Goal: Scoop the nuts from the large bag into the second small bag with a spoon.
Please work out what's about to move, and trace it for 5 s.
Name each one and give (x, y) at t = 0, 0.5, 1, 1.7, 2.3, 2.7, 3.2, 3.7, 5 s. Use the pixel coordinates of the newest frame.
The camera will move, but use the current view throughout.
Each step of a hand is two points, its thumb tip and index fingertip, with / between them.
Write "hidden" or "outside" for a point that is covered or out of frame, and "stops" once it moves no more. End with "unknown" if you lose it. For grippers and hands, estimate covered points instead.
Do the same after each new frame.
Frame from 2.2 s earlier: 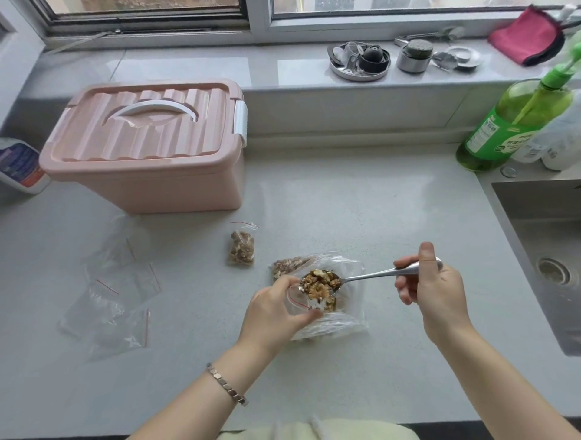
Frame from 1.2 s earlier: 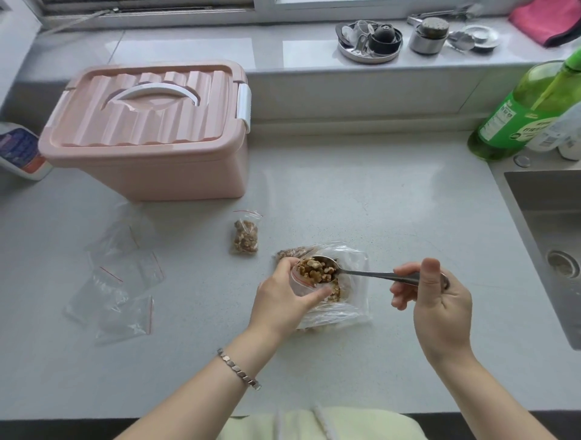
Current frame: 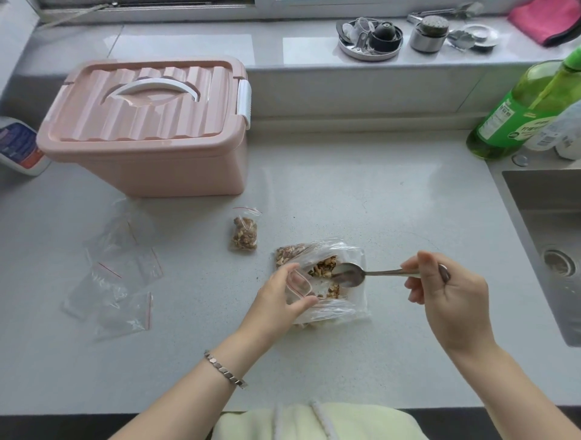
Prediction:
metal spoon: (389, 273) (359, 271) (348, 292) (377, 273) (356, 269) (374, 290) (346, 297) (375, 288) (351, 288)
small clear zip bag: (298, 285) (284, 290) (288, 289) (291, 290) (298, 288) (270, 286) (276, 294) (283, 292) (270, 285)
left hand: (317, 295)/(302, 262) (305, 299)/(292, 275) (307, 299)/(293, 272) (316, 301)/(301, 273) (322, 295)/(302, 266) (294, 293)/(275, 268) (297, 301)/(282, 273) (303, 299)/(287, 267) (294, 289)/(276, 261)
right hand: (432, 255)/(405, 272) (378, 262)/(365, 275) (374, 276)/(358, 290) (433, 237)/(404, 264) (389, 239)/(367, 266) (398, 269)/(382, 285) (374, 275)/(360, 293) (421, 265)/(398, 285) (376, 274)/(362, 287)

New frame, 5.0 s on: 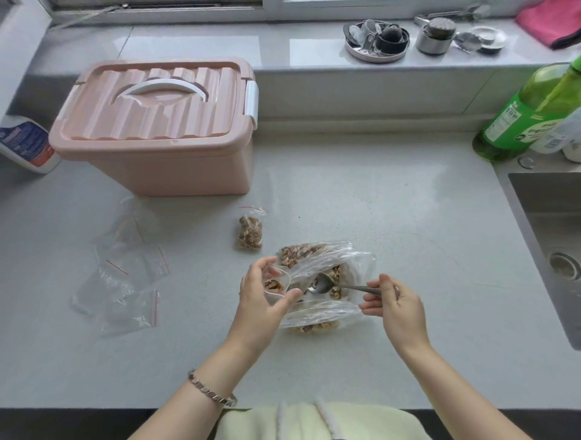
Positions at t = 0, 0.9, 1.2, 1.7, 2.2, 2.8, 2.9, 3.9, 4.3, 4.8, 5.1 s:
metal spoon: (356, 288) (386, 285) (367, 272) (343, 291) (380, 289) (356, 295) (363, 295) (343, 287) (370, 291) (336, 298) (330, 294)
small clear zip bag: (276, 283) (291, 292) (298, 292) (300, 296) (280, 286) (282, 286) (283, 287) (298, 295) (265, 285) (274, 278) (264, 268)
left hand: (300, 287)/(282, 259) (312, 300)/(296, 267) (319, 299)/(303, 266) (326, 299)/(311, 267) (301, 291)/(284, 266) (303, 290)/(287, 266) (303, 292)/(289, 267) (323, 296)/(307, 267) (288, 284)/(269, 260) (298, 275)/(278, 256) (295, 268)/(259, 236)
right hand: (381, 275)/(367, 287) (437, 259)/(410, 280) (424, 231)/(388, 259) (371, 273)/(354, 287) (412, 266)/(390, 283) (391, 278)/(371, 294) (401, 278)/(380, 294) (373, 261)/(353, 280) (404, 271)/(387, 287) (319, 312)/(320, 289) (264, 293)/(266, 278)

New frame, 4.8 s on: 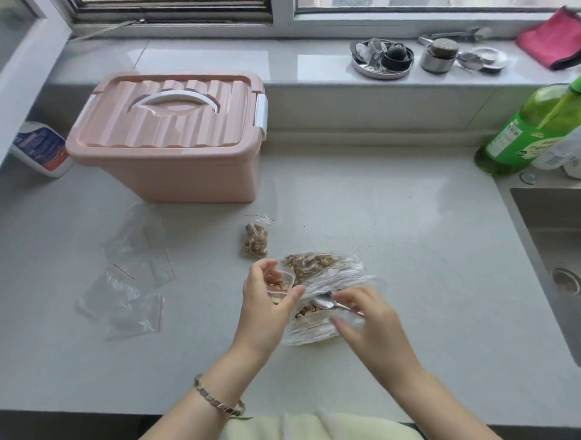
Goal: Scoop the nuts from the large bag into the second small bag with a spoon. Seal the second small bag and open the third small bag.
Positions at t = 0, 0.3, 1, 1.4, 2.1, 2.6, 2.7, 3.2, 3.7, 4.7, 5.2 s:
small clear zip bag: (280, 285) (271, 275) (254, 249) stops
small clear zip bag: (152, 269) (152, 269) (152, 269) (147, 266) (264, 235) (323, 244) (329, 243) (326, 251) (324, 276) (306, 295) (313, 294)
left hand: (304, 283)/(285, 263) (301, 276)/(266, 244) (229, 257)/(228, 241) (166, 270)/(158, 268) (265, 251)/(263, 246) (324, 259)/(327, 252) (335, 261)/(330, 251) (326, 275)/(329, 274) (321, 282)/(323, 293) (330, 317)/(314, 253) (321, 304)/(313, 266)
right hand: (323, 320)/(324, 297) (270, 300)/(272, 285) (262, 245)/(264, 237) (261, 257)/(259, 242) (262, 246)/(259, 249) (318, 246)/(300, 253) (321, 246)/(301, 257) (317, 266)/(305, 265) (318, 274)/(310, 282) (309, 284)/(316, 287) (315, 285)/(311, 290)

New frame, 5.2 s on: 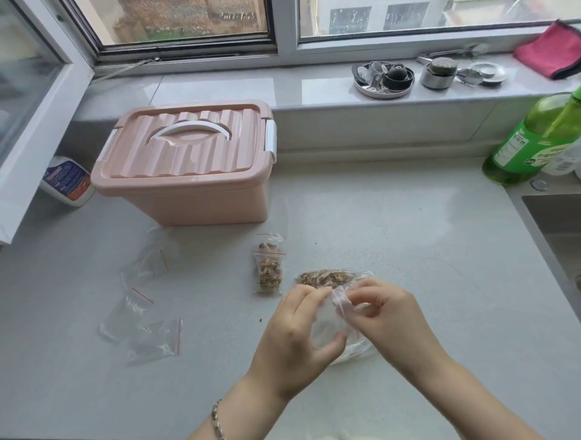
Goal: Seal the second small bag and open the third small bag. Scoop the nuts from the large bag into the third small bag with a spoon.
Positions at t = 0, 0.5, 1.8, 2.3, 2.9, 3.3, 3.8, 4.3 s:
metal spoon: hidden hidden (374, 328) (375, 298) (378, 312) (372, 322) (387, 326) (416, 313)
small clear zip bag: (332, 315) (327, 319) (321, 319) (308, 301) (309, 309) (303, 321) (295, 319) (321, 329)
left hand: (341, 325)/(330, 286) (337, 332)/(328, 285) (339, 325)/(322, 314) (327, 297)/(313, 288) (330, 311)/(317, 290) (328, 331)/(313, 297) (330, 326)/(306, 285) (351, 341)/(332, 302)
right hand: (333, 305)/(330, 310) (328, 324)/(322, 295) (400, 343)/(403, 340) (400, 292)/(386, 293) (404, 320)/(384, 310) (401, 315)/(385, 320) (428, 317)/(410, 322) (465, 289)/(443, 302)

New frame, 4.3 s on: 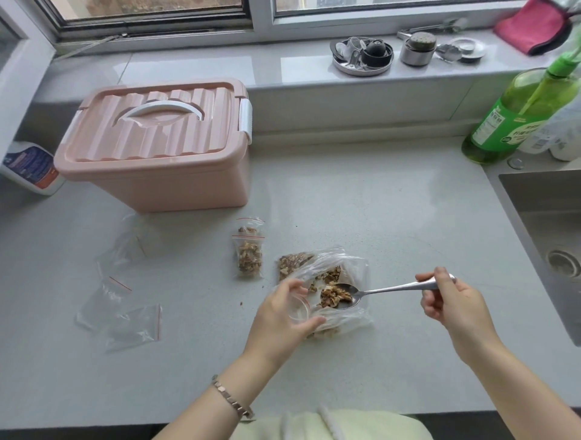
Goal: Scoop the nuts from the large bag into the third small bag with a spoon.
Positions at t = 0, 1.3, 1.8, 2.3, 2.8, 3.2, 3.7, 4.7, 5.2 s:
metal spoon: (390, 289) (372, 285) (351, 301) (380, 274) (349, 269) (353, 270) (359, 293) (370, 294) (374, 272)
small clear zip bag: (298, 308) (281, 302) (281, 303) (295, 300) (300, 296) (296, 296) (282, 317) (271, 300) (278, 298)
left hand: (326, 318)/(308, 282) (310, 309)/(289, 277) (309, 308)/(287, 277) (323, 308)/(299, 271) (328, 305)/(302, 265) (325, 306)/(301, 268) (307, 328)/(284, 292) (298, 304)/(276, 275) (306, 307)/(286, 273)
right hand: (437, 264)/(416, 278) (400, 269)/(385, 280) (381, 289)/(365, 296) (426, 248)/(406, 263) (372, 238)/(359, 259) (390, 246)/(370, 259) (376, 281)/(367, 289) (409, 280)/(393, 289) (427, 244)/(406, 260)

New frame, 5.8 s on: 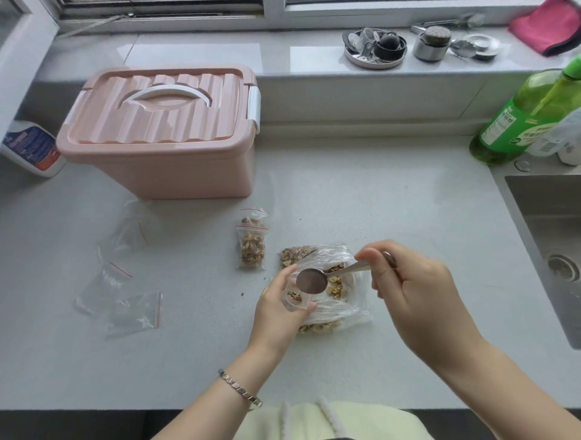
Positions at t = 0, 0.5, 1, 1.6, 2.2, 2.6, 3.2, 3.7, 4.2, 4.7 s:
metal spoon: (347, 270) (372, 287) (348, 296) (377, 277) (392, 277) (366, 282) (352, 306) (362, 298) (369, 275) (364, 276)
small clear zip bag: (295, 294) (285, 297) (280, 294) (294, 296) (295, 297) (292, 296) (292, 303) (289, 302) (296, 299) (293, 298)
left hand: (318, 305)/(301, 264) (309, 304)/(298, 286) (306, 300)/(290, 277) (316, 302)/(304, 276) (314, 304)/(301, 278) (311, 301)/(297, 275) (310, 311)/(299, 284) (307, 309)/(296, 283) (315, 306)/(304, 280) (312, 305)/(301, 281)
right hand: (369, 251)/(354, 262) (402, 274)/(386, 282) (379, 286)/(364, 293) (426, 249)/(406, 266) (415, 262)/(404, 275) (387, 291)/(378, 288) (380, 293)/(367, 301) (401, 285)/(385, 293) (414, 245)/(396, 264) (400, 261)/(383, 273)

